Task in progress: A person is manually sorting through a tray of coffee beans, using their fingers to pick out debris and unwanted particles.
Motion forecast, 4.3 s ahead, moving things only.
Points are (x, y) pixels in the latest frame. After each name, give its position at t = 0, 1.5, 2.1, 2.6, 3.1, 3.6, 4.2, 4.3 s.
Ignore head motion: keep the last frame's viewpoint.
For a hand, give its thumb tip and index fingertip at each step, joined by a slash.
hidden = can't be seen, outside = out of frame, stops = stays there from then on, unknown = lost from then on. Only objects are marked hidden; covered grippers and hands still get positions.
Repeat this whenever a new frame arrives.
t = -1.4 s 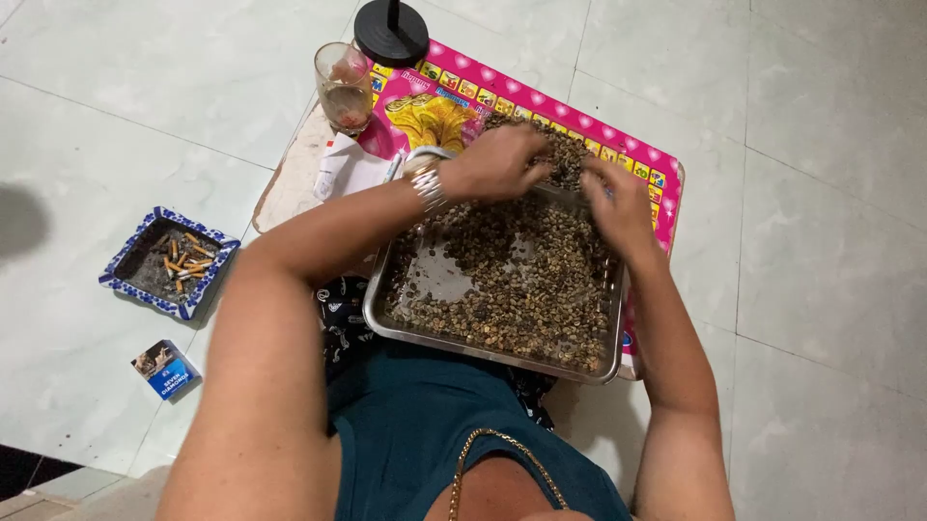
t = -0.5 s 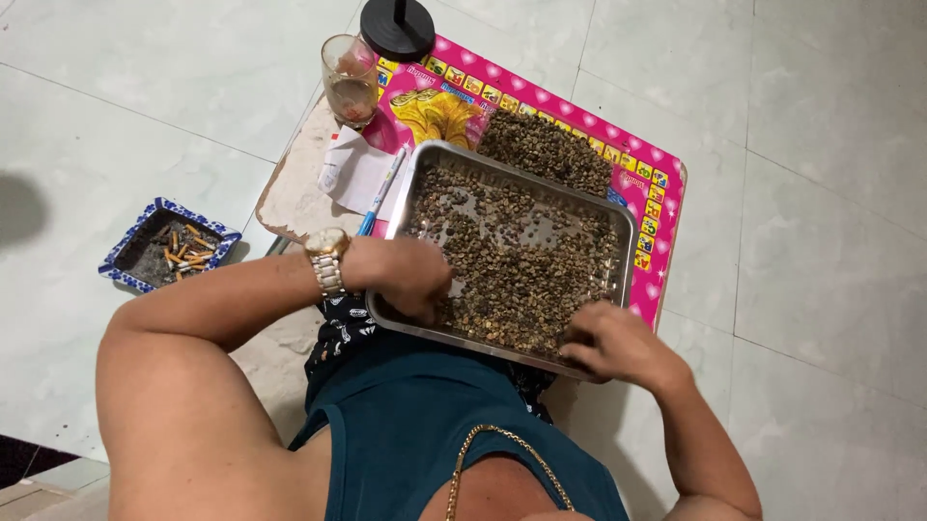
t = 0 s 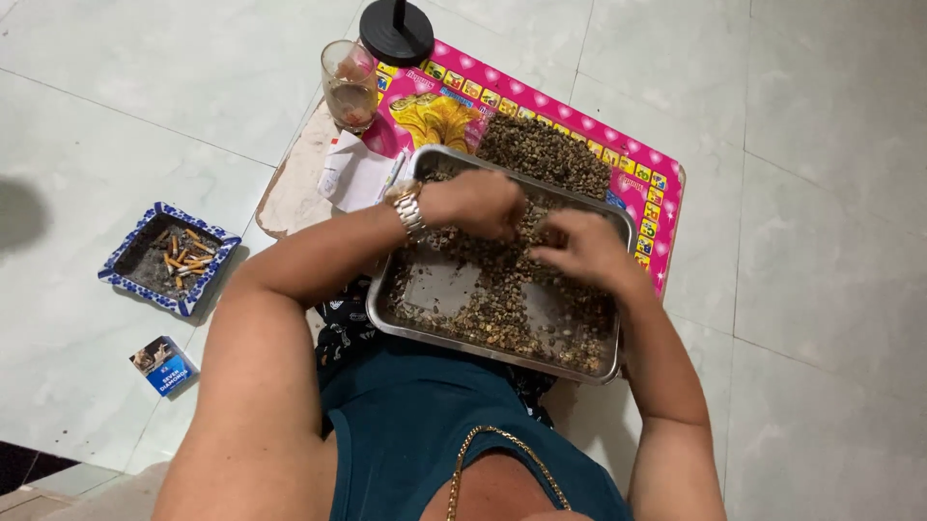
left hand: (509, 235)/(503, 230) (528, 207)/(525, 208) (513, 237)/(508, 233) (532, 203)/(518, 216) (513, 243)/(514, 232) (522, 228)/(516, 227) (514, 212)/(511, 214) (514, 211)/(510, 214)
right hand: (531, 257)/(540, 234) (554, 229)/(549, 222) (547, 244)/(543, 236) (545, 233)/(547, 237) (539, 250)/(538, 229) (536, 240)/(540, 240) (544, 235)/(545, 241) (543, 236)/(545, 241)

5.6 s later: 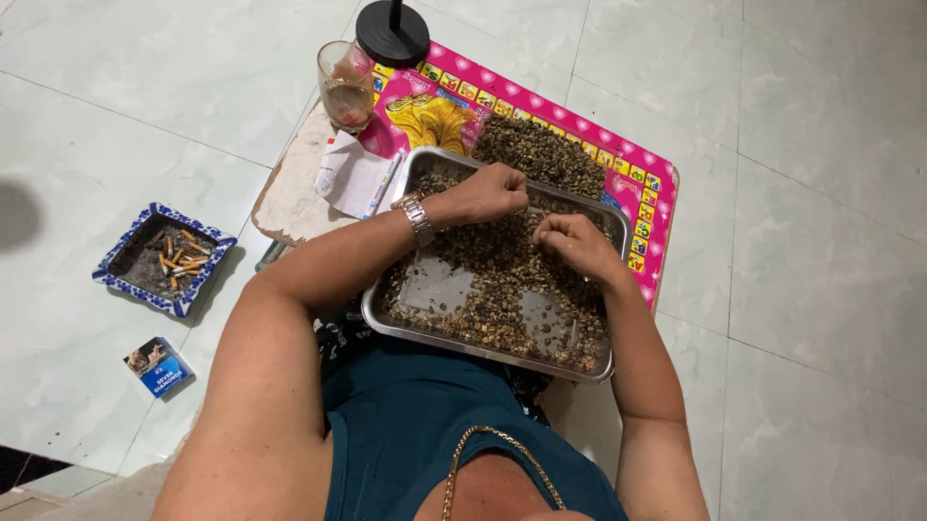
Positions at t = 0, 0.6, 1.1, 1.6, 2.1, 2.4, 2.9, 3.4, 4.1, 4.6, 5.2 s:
left hand: (523, 197)/(514, 207) (520, 223)/(512, 220) (506, 247)/(498, 241) (532, 217)/(510, 229) (506, 256)/(505, 247) (511, 245)/(504, 246) (520, 244)/(516, 244) (530, 215)/(514, 227) (525, 238)/(524, 236) (515, 246)/(513, 243) (513, 263)/(507, 258)
right hand: (543, 231)/(535, 241) (527, 259)/(534, 254) (534, 251)/(536, 247) (537, 237)/(541, 238) (539, 232)/(546, 239) (545, 234)/(537, 236) (531, 254)/(531, 248) (536, 253)/(534, 228) (563, 209)/(560, 210) (533, 250)/(534, 245) (537, 251)/(536, 246)

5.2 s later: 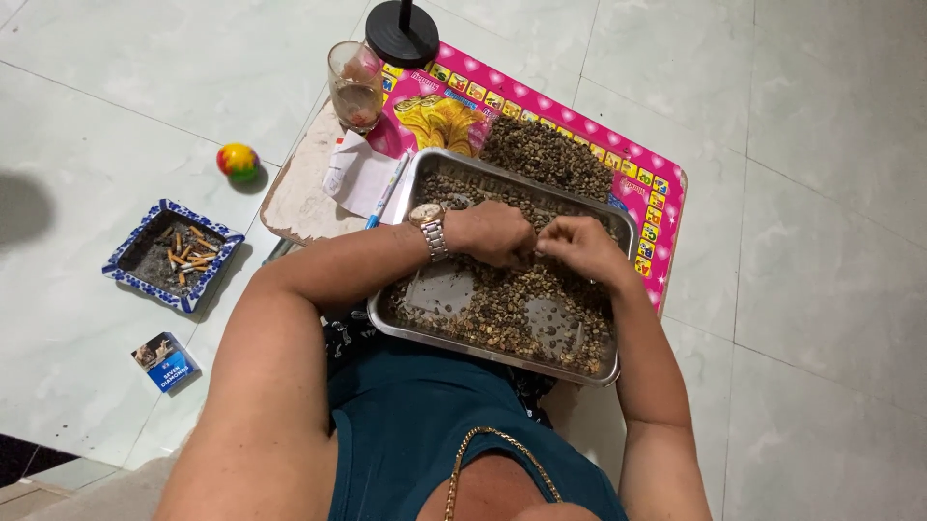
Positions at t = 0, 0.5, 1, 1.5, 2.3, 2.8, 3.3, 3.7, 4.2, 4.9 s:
left hand: (518, 263)/(513, 258) (539, 207)/(520, 208) (534, 226)/(521, 230) (517, 245)/(511, 242) (543, 215)/(522, 222) (512, 243)/(508, 241) (521, 230)/(507, 232) (522, 233)/(509, 235) (534, 175)/(531, 170) (513, 241)/(509, 235)
right hand: (543, 252)/(541, 247) (544, 242)/(546, 247) (545, 241)/(544, 229) (555, 230)/(551, 230) (551, 223)/(557, 241) (535, 260)/(535, 252) (541, 247)/(538, 245) stops

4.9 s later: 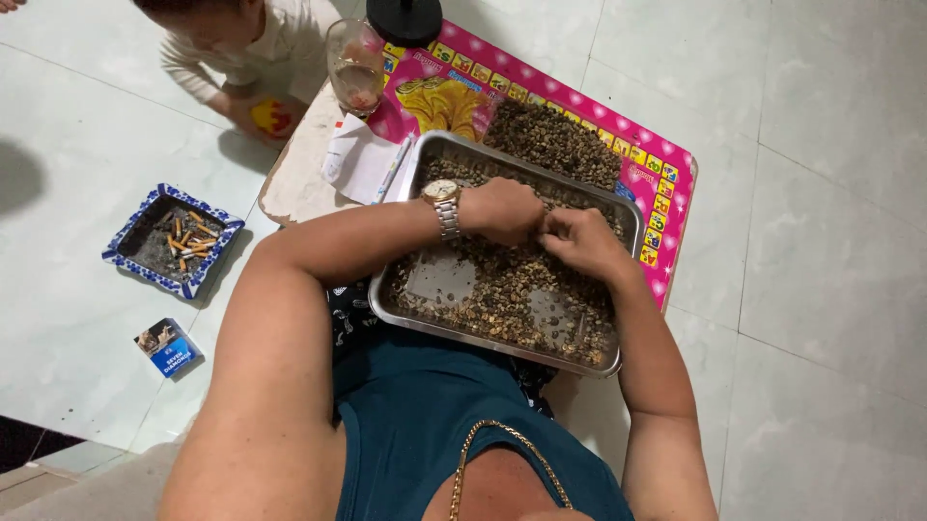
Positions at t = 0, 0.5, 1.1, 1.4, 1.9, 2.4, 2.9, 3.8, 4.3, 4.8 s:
left hand: (517, 233)/(513, 227) (553, 189)/(525, 192) (544, 199)/(524, 198) (544, 210)/(527, 212) (526, 225)/(522, 222) (544, 195)/(536, 208) (556, 198)/(533, 205) (516, 214)/(513, 205) (502, 229)/(499, 228) (531, 197)/(522, 208)
right hand: (547, 242)/(545, 238) (560, 229)/(558, 225) (559, 224)/(561, 225) (548, 233)/(551, 221) (543, 248)/(543, 228) (541, 248)/(541, 230) (544, 243)/(549, 240) (599, 144)/(599, 144) (545, 255)/(556, 236) (551, 251)/(548, 248)

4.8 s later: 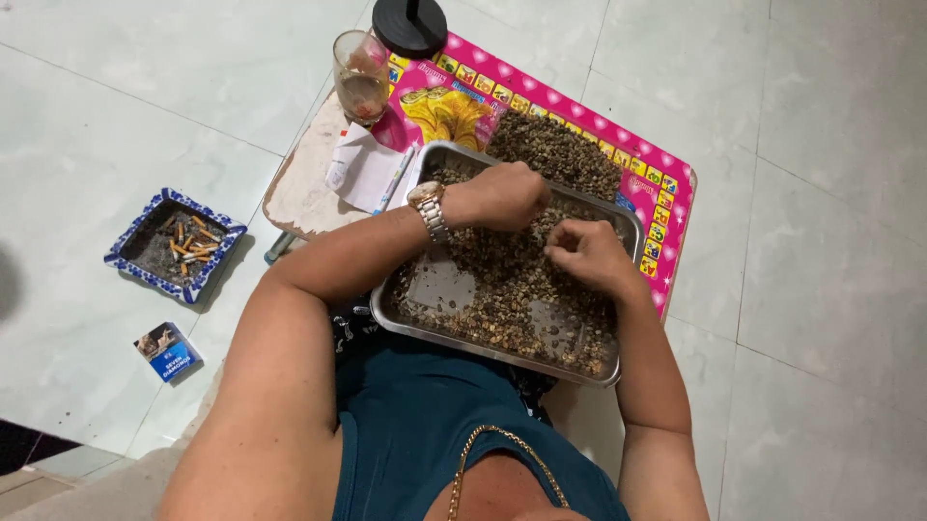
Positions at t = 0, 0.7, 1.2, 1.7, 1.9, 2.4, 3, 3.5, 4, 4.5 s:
left hand: (535, 202)/(526, 213) (518, 239)/(516, 239) (546, 210)/(531, 217) (523, 245)/(515, 244) (543, 219)/(536, 227) (521, 246)/(519, 245) (534, 233)/(532, 220) (548, 231)/(544, 230) (561, 215)/(531, 225) (530, 251)/(526, 248)
right hand: (554, 255)/(551, 253) (548, 255)/(547, 250) (576, 224)/(576, 211) (545, 256)/(546, 253) (559, 234)/(560, 234) (542, 259)/(545, 253) (586, 228)/(576, 222) (552, 254)/(548, 246) (566, 227)/(579, 250) (548, 273)/(549, 264)

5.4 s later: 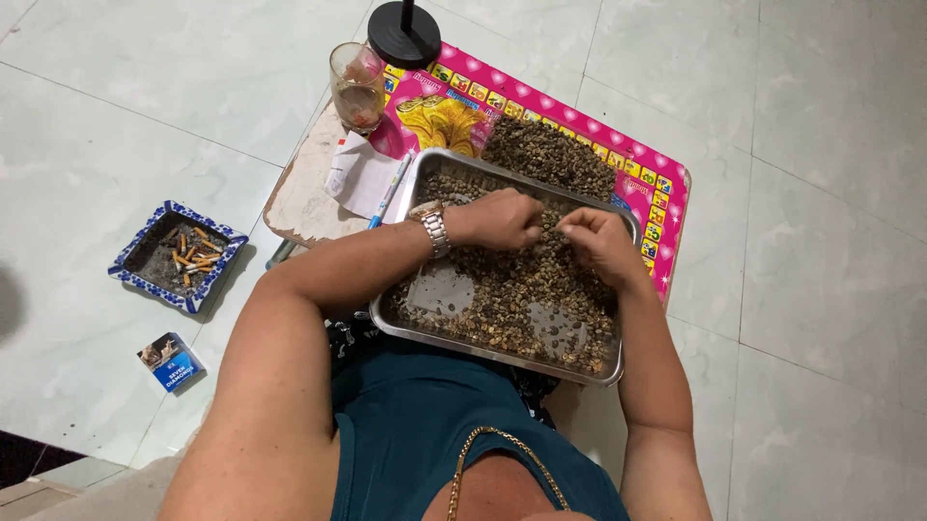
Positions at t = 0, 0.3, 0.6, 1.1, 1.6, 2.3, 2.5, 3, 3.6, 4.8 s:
left hand: (537, 234)/(524, 236) (539, 221)/(513, 228) (545, 223)/(516, 234) (537, 232)/(512, 238) (528, 241)/(519, 238) (534, 243)/(513, 244) (533, 243)/(512, 244) (534, 242)/(511, 244) (532, 243)/(510, 244) (543, 197)/(545, 204)
right hand: (565, 227)/(563, 226) (548, 258)/(552, 243) (538, 267)/(545, 262) (537, 274)/(542, 269) (544, 263)/(547, 256) (545, 259)/(549, 255) (539, 275)/(546, 263) (545, 277)/(550, 268) (550, 255)/(555, 253) (547, 258)/(544, 252)

